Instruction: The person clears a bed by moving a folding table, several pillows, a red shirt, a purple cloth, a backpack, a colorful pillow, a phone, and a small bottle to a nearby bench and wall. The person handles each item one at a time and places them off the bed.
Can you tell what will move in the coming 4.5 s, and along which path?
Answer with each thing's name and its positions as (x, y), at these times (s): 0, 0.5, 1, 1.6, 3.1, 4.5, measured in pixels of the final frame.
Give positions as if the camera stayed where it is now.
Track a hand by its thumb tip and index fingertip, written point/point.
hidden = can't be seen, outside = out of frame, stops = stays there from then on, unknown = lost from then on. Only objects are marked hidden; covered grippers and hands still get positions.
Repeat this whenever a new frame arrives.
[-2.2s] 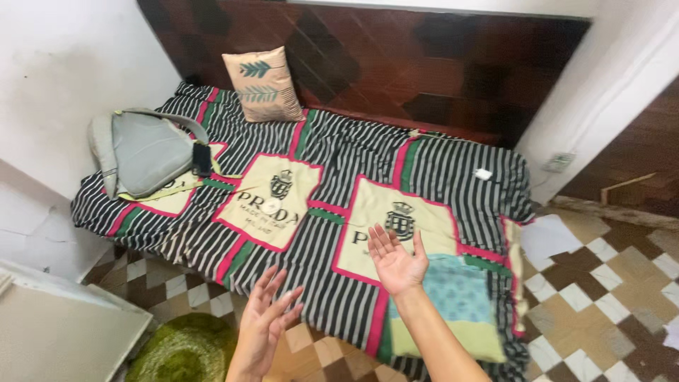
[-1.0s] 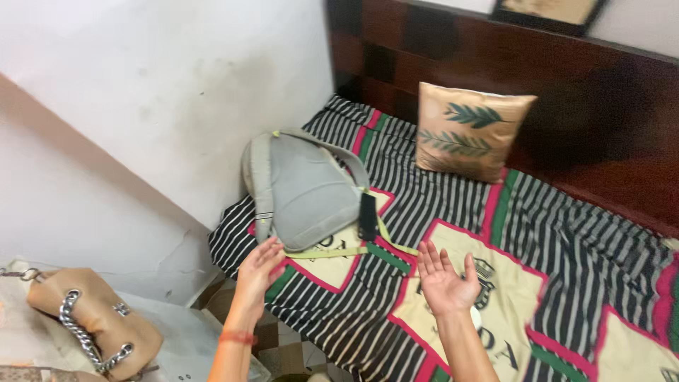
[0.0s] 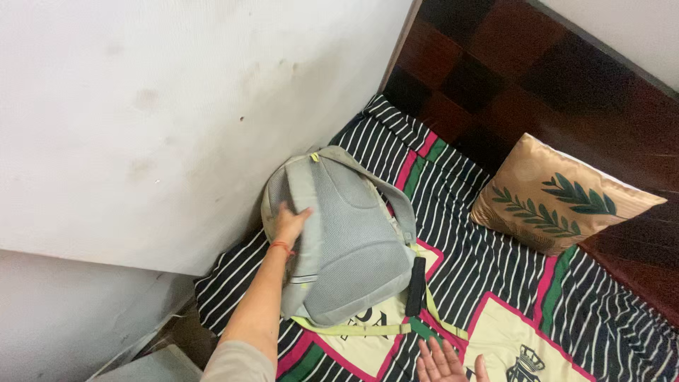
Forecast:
grey-green backpack: (337, 236) (333, 244) (369, 285) outside outside outside
left hand: (313, 212)/(297, 206) (410, 357)/(400, 352) outside (412, 369)/(408, 340) (444, 310)/(438, 299) (458, 331)/(440, 318)
right hand: (479, 359)/(442, 343) (423, 263)/(437, 253) (433, 311)/(431, 309) outside outside outside/(482, 368)

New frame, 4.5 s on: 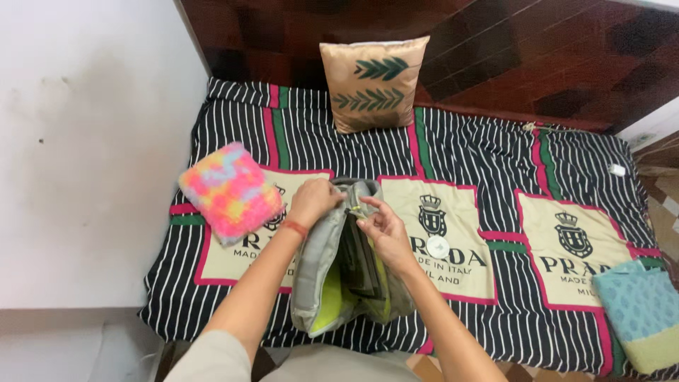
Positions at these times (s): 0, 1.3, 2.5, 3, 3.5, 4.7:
grey-green backpack: (348, 260) (344, 266) (309, 225) (319, 228) (326, 228) outside
left hand: (344, 195)/(332, 197) (335, 213)/(320, 221) (299, 234)/(272, 226) (325, 212)/(300, 209) (325, 208)/(294, 195) outside
right hand: (358, 224)/(360, 201) (322, 219)/(321, 215) (314, 282)/(316, 284) (340, 319)/(336, 316) (348, 272)/(376, 245) outside

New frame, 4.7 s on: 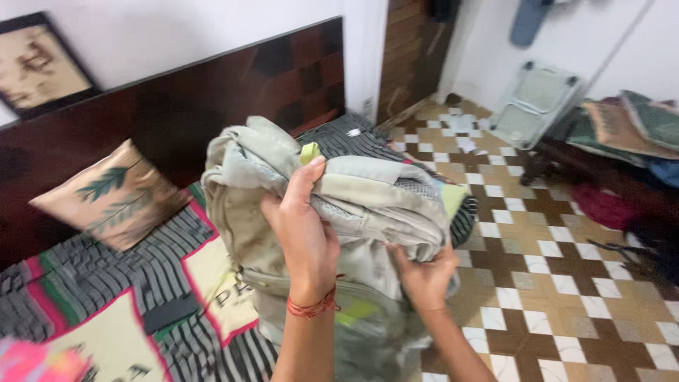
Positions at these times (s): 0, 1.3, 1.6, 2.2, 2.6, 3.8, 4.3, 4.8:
grey-green backpack: (334, 244) outside outside outside outside outside outside outside
left hand: (310, 163)/(293, 160) (646, 124)/(626, 115) outside outside outside outside outside outside
right hand: (385, 243)/(408, 220) outside outside outside outside outside outside outside

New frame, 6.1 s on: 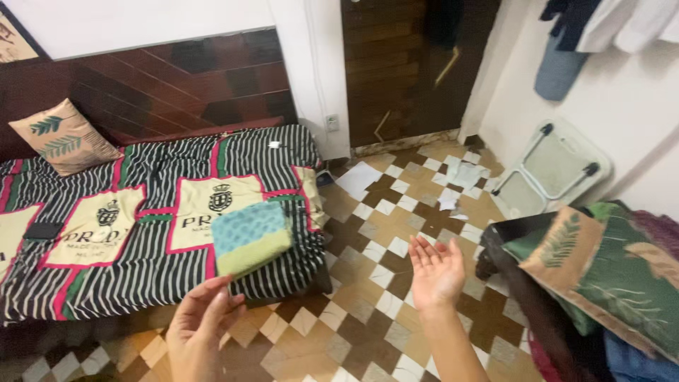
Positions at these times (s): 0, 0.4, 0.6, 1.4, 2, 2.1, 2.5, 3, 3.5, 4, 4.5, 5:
fluffy multicolored pillow: hidden outside outside outside outside outside outside (11, 211) (10, 210) outside (26, 164) (98, 206)
left hand: (224, 296)/(225, 281) (162, 224)/(164, 215) (122, 222)/(123, 212) outside outside outside outside outside (2, 219)/(3, 225) outside outside (57, 175)/(76, 171)
right hand: (455, 241)/(438, 247) (373, 181)/(362, 188) (319, 154)/(311, 162) (115, 146)/(111, 152) outside/(1, 140) outside outside outside outside outside/(21, 166) (19, 161)/(41, 156) (98, 218)/(121, 217)

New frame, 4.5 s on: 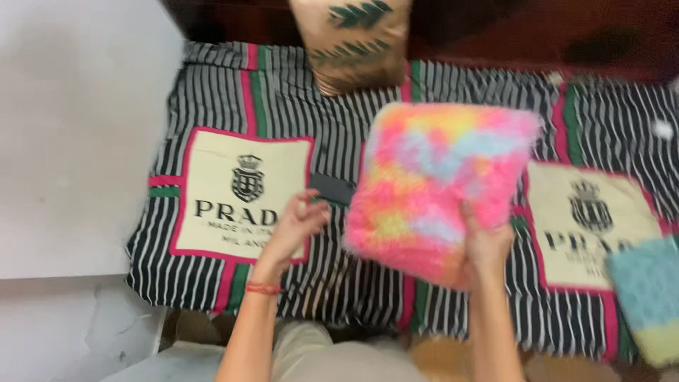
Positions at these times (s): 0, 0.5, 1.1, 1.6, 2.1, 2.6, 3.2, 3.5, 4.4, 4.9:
fluffy multicolored pillow: (437, 191) (675, 346) outside outside outside outside outside outside hidden hidden
left hand: (326, 216)/(319, 192) (515, 234)/(504, 212) (651, 266)/(629, 250) outside outside outside outside outside outside outside
right hand: (466, 204)/(481, 192) outside outside outside outside outside outside outside outside outside

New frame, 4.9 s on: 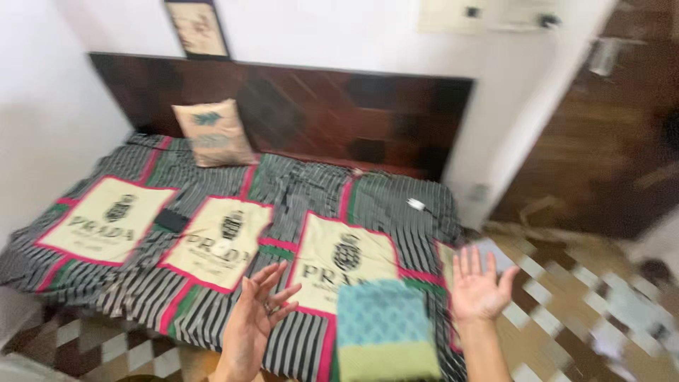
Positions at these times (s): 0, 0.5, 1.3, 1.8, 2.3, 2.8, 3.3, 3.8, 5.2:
peach leaf-print cushion: (214, 134) (214, 134) (214, 134) (214, 134) (215, 127) (228, 143) (204, 128) (179, 140) (505, 358)
left hand: (242, 277)/(274, 266) (83, 225)/(123, 222) (29, 133)/(64, 137) (86, 121)/(113, 128) (117, 133)/(139, 140) (129, 147)/(150, 154) (111, 140)/(128, 150) (128, 137)/(146, 143) (435, 294)/(443, 280)
right hand: (517, 268)/(488, 250) (334, 178)/(332, 179) (242, 130)/(257, 135) (223, 127)/(242, 129) (219, 114)/(238, 100) (232, 133)/(237, 129) (209, 116)/(215, 118) (189, 128)/(194, 133) outside

